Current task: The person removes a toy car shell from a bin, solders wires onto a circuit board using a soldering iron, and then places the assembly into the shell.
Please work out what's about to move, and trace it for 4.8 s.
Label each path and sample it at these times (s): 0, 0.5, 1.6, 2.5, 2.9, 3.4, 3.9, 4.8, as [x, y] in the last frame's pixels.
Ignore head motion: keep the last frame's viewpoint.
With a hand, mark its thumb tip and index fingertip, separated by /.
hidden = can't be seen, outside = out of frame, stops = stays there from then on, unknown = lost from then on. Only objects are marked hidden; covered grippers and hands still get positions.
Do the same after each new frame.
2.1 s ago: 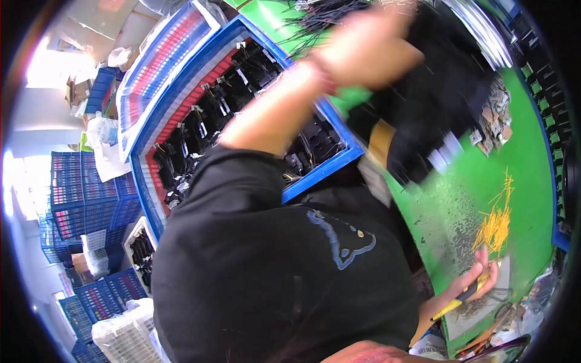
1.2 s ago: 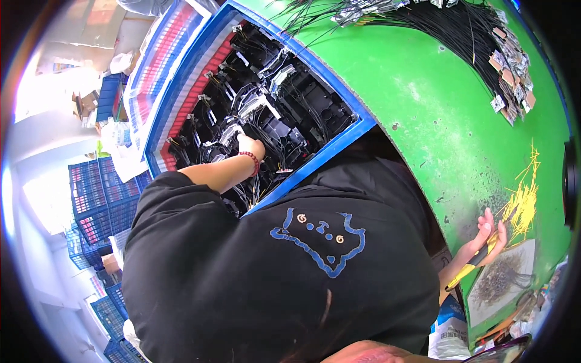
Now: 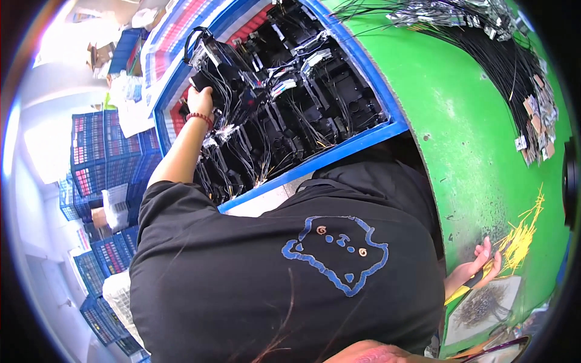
black toy car shell: [227, 77] [246, 87] [255, 81] [246, 35] [260, 41] [249, 31] [262, 41] [278, 39]
left hand: [209, 89]/[205, 84] [231, 99]/[226, 94] [243, 95]/[241, 92] [263, 28]/[267, 19] [257, 56]/[255, 59] [242, 48]/[241, 50] [251, 57]/[248, 60] [264, 55]/[252, 53]
right hand: [490, 251]/[498, 250] [491, 249]/[499, 249] [492, 250]/[499, 249] [492, 251]/[499, 248] [491, 248]/[499, 247] [493, 251]/[500, 248] [491, 254]/[498, 251] [488, 264]/[495, 264]

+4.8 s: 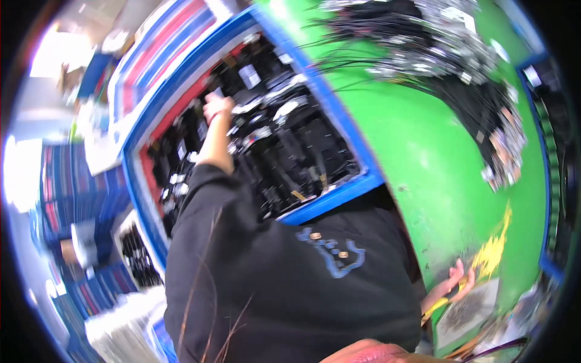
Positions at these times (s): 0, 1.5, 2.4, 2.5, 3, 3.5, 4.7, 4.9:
yellow and black soldering iron: [450, 293] [478, 255] [468, 244] [468, 256] [478, 257] [482, 263] [446, 271] [455, 293]
small circuit board with black cable: hidden [482, 226] [466, 222] [464, 220] [479, 193] [455, 219] [449, 252] [449, 252]
small copper-backed circuit board with black cable: hidden [476, 223] [465, 220] [472, 214] [494, 191] [484, 222] [480, 184] [480, 184]
left hand: [224, 101]/[212, 99] [472, 212]/[480, 215] [460, 213]/[458, 214] [463, 216]/[461, 218] [482, 184]/[477, 185] [457, 210]/[453, 211] [441, 191]/[432, 199] [454, 234]/[457, 234]
right hand: [465, 270]/[471, 268] [477, 227]/[493, 226] [462, 231]/[474, 226] [462, 235]/[473, 230] [480, 235]/[493, 233] [494, 235]/[504, 239] [445, 254]/[460, 251] [460, 273]/[469, 271]

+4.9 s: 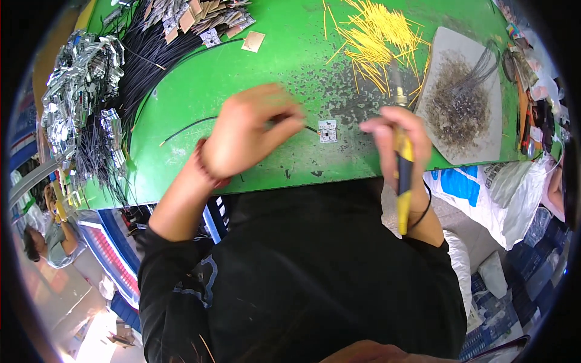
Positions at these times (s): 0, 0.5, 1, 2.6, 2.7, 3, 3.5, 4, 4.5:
yellow and black soldering iron: [403, 154] [474, 181] [478, 167] [422, 166] [423, 167] [423, 168] [423, 167] [402, 175] [394, 175]
short yellow wire: hidden hidden [308, 130] [319, 141] [319, 141] [313, 143] stops
short yellow wire: hidden hidden hidden hidden hidden hidden [328, 98] [317, 140] [317, 139]
left hand: [293, 121]/[294, 117] [352, 81]/[350, 75] [302, 132]/[303, 126] [312, 139]/[308, 141] [311, 140]/[308, 141] [336, 51]/[325, 52] [313, 101]/[309, 96] [304, 146]/[304, 147] [305, 144]/[305, 147]
right hand: [375, 127]/[383, 108] [476, 171]/[471, 150] [471, 154]/[476, 142] [412, 160]/[416, 146] [414, 160]/[417, 147] [412, 160]/[416, 148] [415, 161]/[417, 149] [388, 170]/[393, 154] [374, 170]/[384, 153]

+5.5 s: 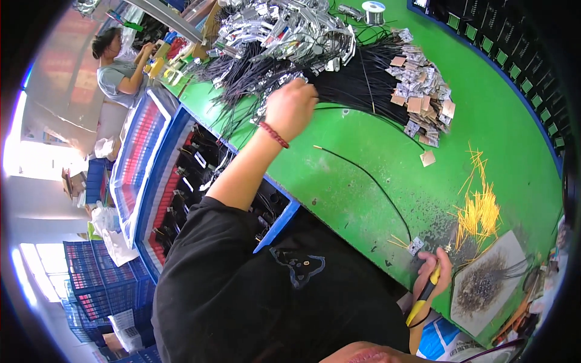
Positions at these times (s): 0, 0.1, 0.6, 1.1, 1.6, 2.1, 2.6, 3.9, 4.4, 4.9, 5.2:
yellow and black soldering iron: [432, 281] [432, 279] [431, 279] [431, 280] [432, 278] [432, 278] [433, 282] [453, 268] [437, 271] [428, 273] [431, 279]
chrome toy car part with black wires: hidden hidden hidden hidden [323, 48] [308, 25] [265, 31] [452, 212] [352, 146] stops
left hand: [314, 100]/[312, 98] [292, 99]/[293, 87] [282, 34]/[273, 31] [265, 33]/[260, 31] [325, 59]/[318, 45] [309, 45]/[306, 40] [246, 34]/[253, 36] [466, 202]/[473, 191] [359, 133]/[361, 123] [406, 253]/[420, 248] [409, 249]/[415, 247]
right hand: [430, 259]/[439, 248] [430, 257]/[437, 247] [429, 258]/[438, 247] [430, 255]/[436, 246] [430, 255]/[438, 245] [430, 254]/[438, 244] [430, 256]/[437, 246] [436, 243]/[451, 249] [432, 260]/[437, 250] [419, 254]/[429, 250] [420, 260]/[434, 255]

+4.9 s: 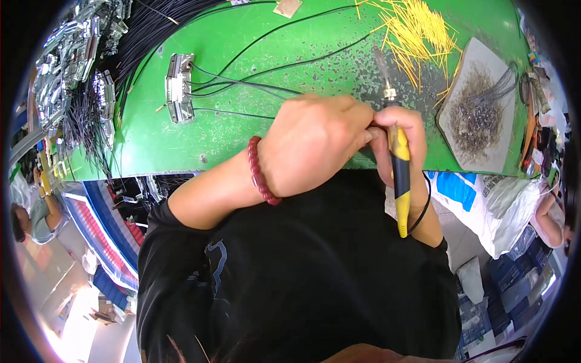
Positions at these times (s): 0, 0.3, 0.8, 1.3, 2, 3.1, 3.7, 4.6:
yellow and black soldering iron: [398, 145] [409, 148] [416, 148] [417, 154] [415, 157] [444, 168] [427, 166] [427, 165]
left hand: [350, 136]/[363, 118] [350, 128]/[355, 121] [349, 123]/[349, 120] [353, 122]/[352, 121] [356, 128]/[356, 126] [351, 114]/[351, 114] stops
right hand: [369, 125]/[378, 113] [377, 130]/[391, 115] [376, 131]/[403, 111] [379, 135]/[403, 120] [380, 136]/[402, 121] [450, 165]/[438, 130] [412, 158]/[418, 145] [415, 155]/[420, 144]

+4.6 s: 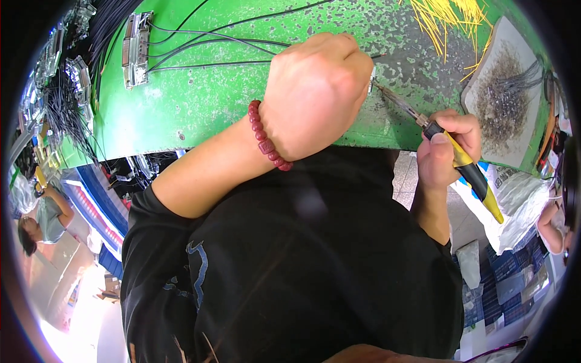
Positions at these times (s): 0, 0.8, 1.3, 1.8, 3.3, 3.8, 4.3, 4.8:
yellow and black soldering iron: [448, 150] [455, 136] [459, 97] [453, 113] [453, 134] [448, 141] [458, 145] [447, 132]
left hand: [357, 75]/[354, 75] [359, 75]/[354, 74] [375, 80]/[376, 69] [372, 72]/[367, 68] [373, 79]/[369, 76] [373, 77]/[365, 75] [373, 80]/[363, 78] [370, 86]/[367, 86]
right hand: [436, 136]/[442, 122] [452, 128]/[459, 93] [400, 60]/[435, 38] [399, 77]/[444, 59] [405, 96]/[448, 80] [405, 102]/[443, 86] [413, 102]/[454, 88] [420, 95]/[447, 74]

